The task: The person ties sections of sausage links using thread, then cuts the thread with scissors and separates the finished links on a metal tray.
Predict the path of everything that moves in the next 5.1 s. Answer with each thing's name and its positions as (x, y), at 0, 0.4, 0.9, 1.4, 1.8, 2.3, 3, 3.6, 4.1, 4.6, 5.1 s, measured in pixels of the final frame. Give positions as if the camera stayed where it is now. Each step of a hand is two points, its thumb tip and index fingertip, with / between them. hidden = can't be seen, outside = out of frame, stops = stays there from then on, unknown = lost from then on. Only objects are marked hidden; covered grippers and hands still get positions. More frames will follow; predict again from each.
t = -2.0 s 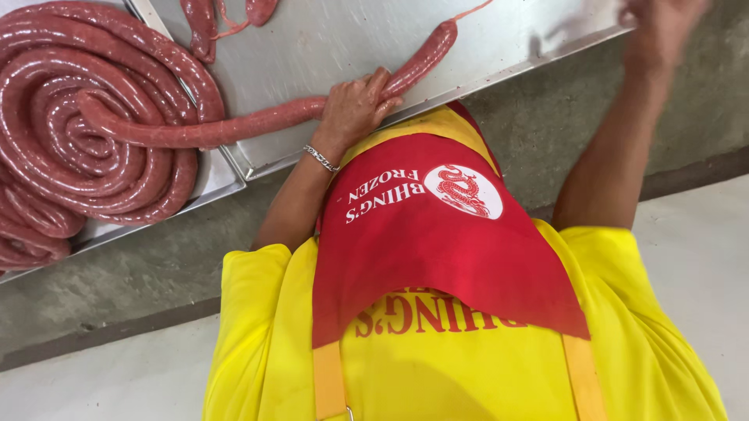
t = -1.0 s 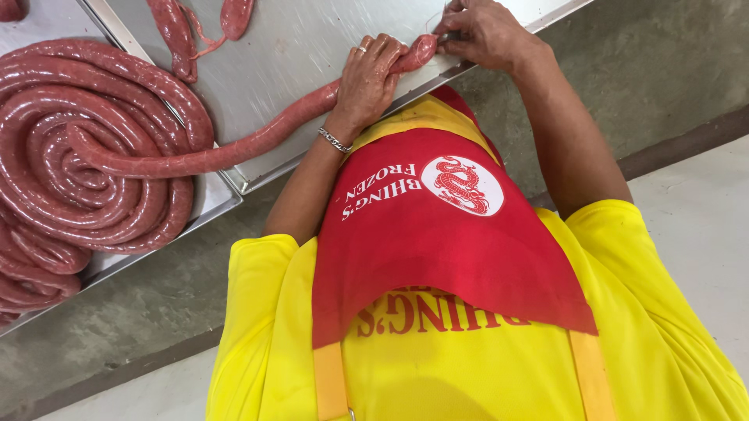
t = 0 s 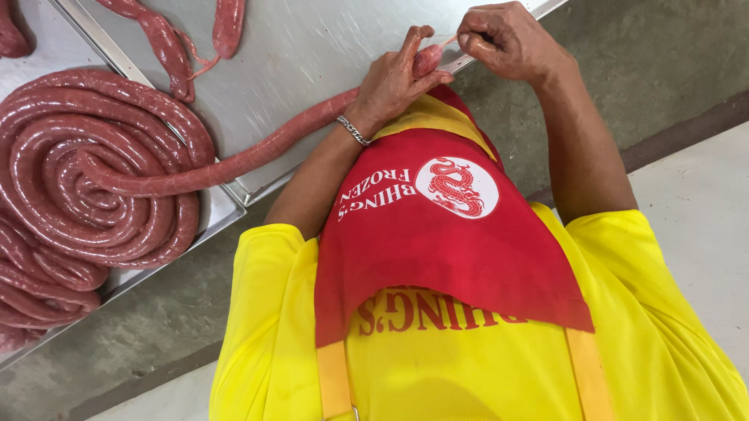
long coiled sausage: (272, 147) (270, 149) (250, 165) (246, 155) (237, 165) (233, 165) (234, 166) (252, 163) (259, 158) (254, 151) (259, 160)
thin white thread: hidden hidden hidden (479, 18) (570, 29) (563, 35) (571, 24) (424, 32) (564, 39) (496, 36) (432, 34)
left hand: (452, 79)/(432, 32) (448, 61)/(450, 26) (437, 47)/(446, 46) (405, 40)/(417, 49) (363, 44)/(376, 46) (350, 49)/(364, 48) (378, 37)/(386, 41) (423, 52)/(423, 17) (394, 22)/(405, 24) (422, 28)/outside (411, 43)/(417, 31)
right hand: (465, 40)/(470, 42) (466, 41)/(466, 37) (462, 58)/(458, 24) (534, 3)/(546, 31) outside (680, 32)/(675, 35) (434, 91)/(434, 88) (424, 20)/(425, 18) (561, 0)/(562, 0) outside (437, 33)/(443, 36)

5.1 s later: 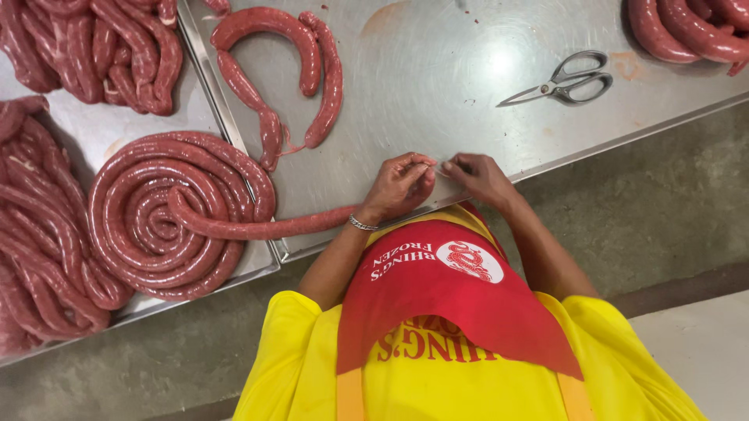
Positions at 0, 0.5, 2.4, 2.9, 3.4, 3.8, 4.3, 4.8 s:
long coiled sausage: (290, 227) (286, 230) (346, 195) (340, 191) (297, 194) stops
black-handled scissors: (554, 88) (554, 88) (522, 91) (430, 140) (428, 147) (538, 87) (464, 75) (464, 75)
thin white thread: (442, 167) (532, 192) (392, 103) (382, 99) (403, 124) (422, 148) (394, 134) (343, 149)
left hand: (427, 169)/(432, 163) (434, 168)/(441, 165) (392, 84)/(396, 92) (393, 86)/(397, 96) (396, 79)/(399, 92) (436, 147)/(440, 145) (416, 151)/(424, 144) (409, 146)/(413, 140)
right hand: (446, 167)/(450, 171) (448, 210)/(451, 208) (560, 104)/(562, 93) (433, 182)/(460, 157) (447, 173)/(469, 165) (552, 116)/(571, 109) (439, 139)/(445, 146) (403, 164)/(389, 160)

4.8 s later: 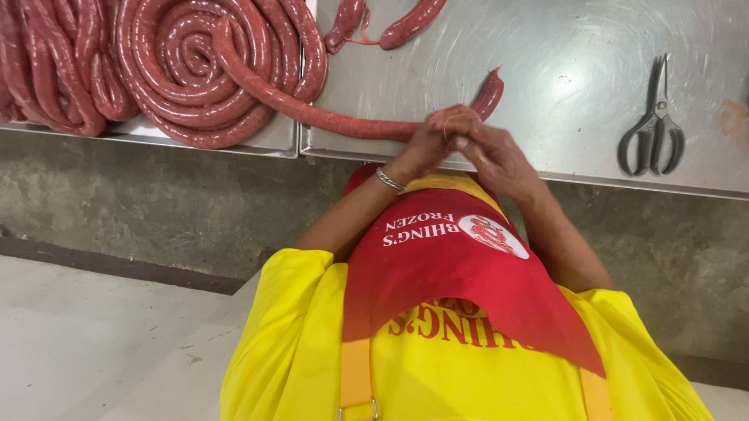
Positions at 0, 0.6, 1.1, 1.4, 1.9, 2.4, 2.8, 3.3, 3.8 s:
long coiled sausage: (342, 125) (342, 125) (342, 125) (323, 119) (314, 123) (300, 110) (286, 111) (300, 112) (293, 124)
thin white thread: (453, 131) (491, 125) (517, 129) (578, 90) (563, 105) stops
left hand: (467, 122)/(474, 117) (477, 125)/(483, 130) (490, 157)/(493, 157) (428, 139)/(424, 113) (396, 149)/(390, 145) (370, 147)/(356, 127) (389, 149)/(369, 134) (381, 161)/(370, 134) (373, 163)/(354, 143)
right hand: (458, 143)/(444, 131) (481, 144)/(482, 142) (530, 120)/(565, 78) (601, 84)/(641, 49) (397, 163)/(394, 130) (466, 107)/(465, 105) (458, 135)/(458, 93) (385, 141)/(393, 138) (400, 125)/(421, 130)

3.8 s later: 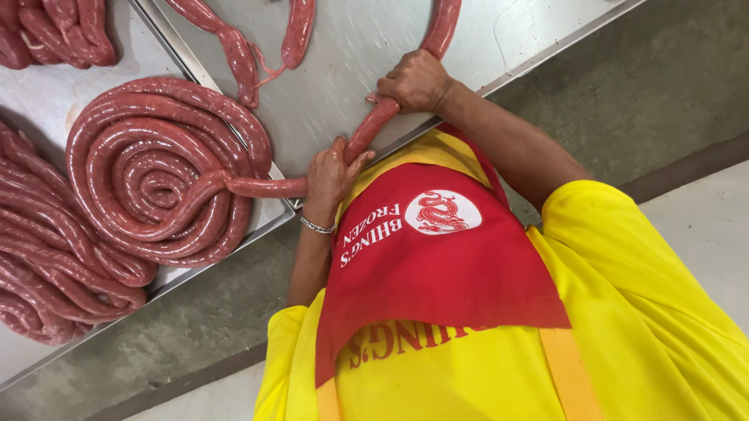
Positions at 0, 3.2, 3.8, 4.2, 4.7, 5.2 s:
thin white thread: (496, 29) hidden (352, 120) (359, 113) (384, 107) (441, 107)
left hand: (373, 154)/(347, 148) (336, 96)/(355, 110) (349, 86)/(371, 101) (343, 84)/(370, 96) (332, 76)/(360, 96) (338, 66)/(368, 82)
right hand: (371, 104)/(393, 92) (350, 89)/(315, 85) (432, 92)/(434, 91) (449, 81)/(452, 45) (565, 69)/(576, 85) (395, 130)/(380, 107)

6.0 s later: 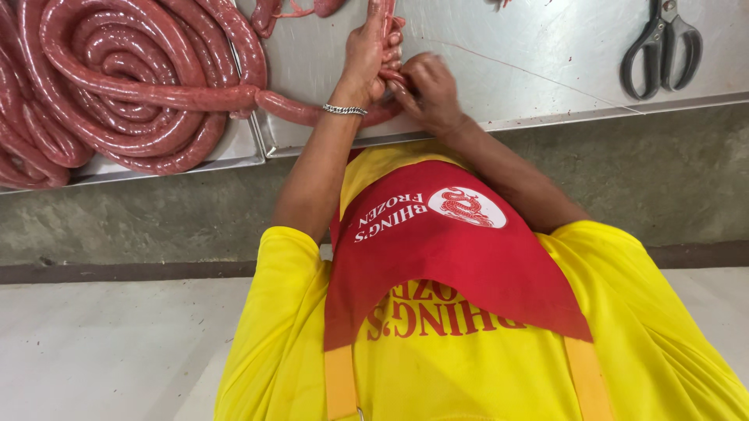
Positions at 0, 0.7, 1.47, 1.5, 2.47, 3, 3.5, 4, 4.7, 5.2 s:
long coiled sausage: (295, 112) (295, 116) (291, 119) (291, 117) (305, 116) (304, 113) (300, 110) (304, 117) (301, 116) (304, 126)
thin white thread: (532, 74) (608, 125) (570, 141) (546, 142) (689, 53) (664, 98) (708, 145) (656, 78) (639, 140) (669, 193)
left hand: outside/(399, 27) (385, 38)/(395, 67) (416, 52)/(421, 71) (415, 54)/(420, 71) (422, 67)/(422, 81) (422, 52)/(423, 63) (422, 49)/(424, 63) (426, 57)/(432, 75) (434, 56)/(437, 54) (429, 65)/(432, 60)
right hand: (398, 77)/(404, 65) (679, 110)/(670, 110) (604, 159)/(601, 159) (598, 172)/(598, 170) unknown

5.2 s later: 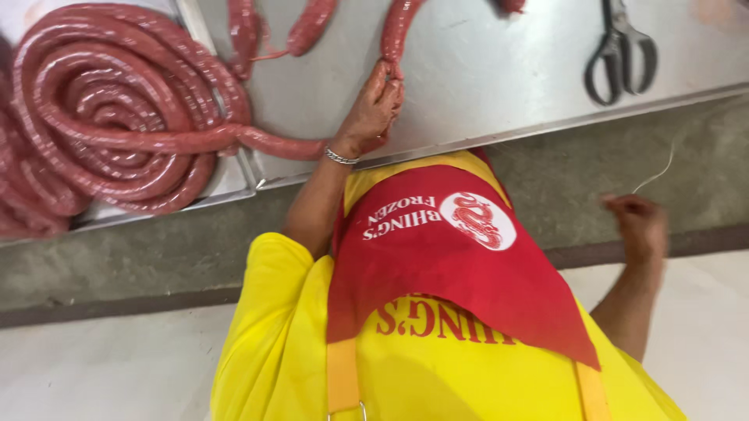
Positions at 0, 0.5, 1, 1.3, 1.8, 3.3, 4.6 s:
long coiled sausage: (287, 147) (291, 132) (290, 143) (286, 140) (272, 138) (293, 142) (301, 133)
black-handled scissors: (619, 34) (619, 34) (619, 34) (619, 34) (619, 34) (440, 100) (603, 34)
thin white thread: (650, 179) (648, 152) (645, 118) (699, 139) (584, 156) (387, 95) (369, 69)
left hand: (400, 78)/(403, 74) (409, 95)/(406, 65) (406, 56)/(412, 58) (403, 57)/(406, 57) (395, 48)/(392, 42) (382, 83)/(391, 91) (355, 58)/(370, 48)
right hand: (618, 189)/(620, 204) (418, 42)/outside (523, 134)/(509, 108) (594, 174)/(585, 174) (620, 170)/(614, 180) (455, 127)/(475, 90) (407, 99)/(400, 99)

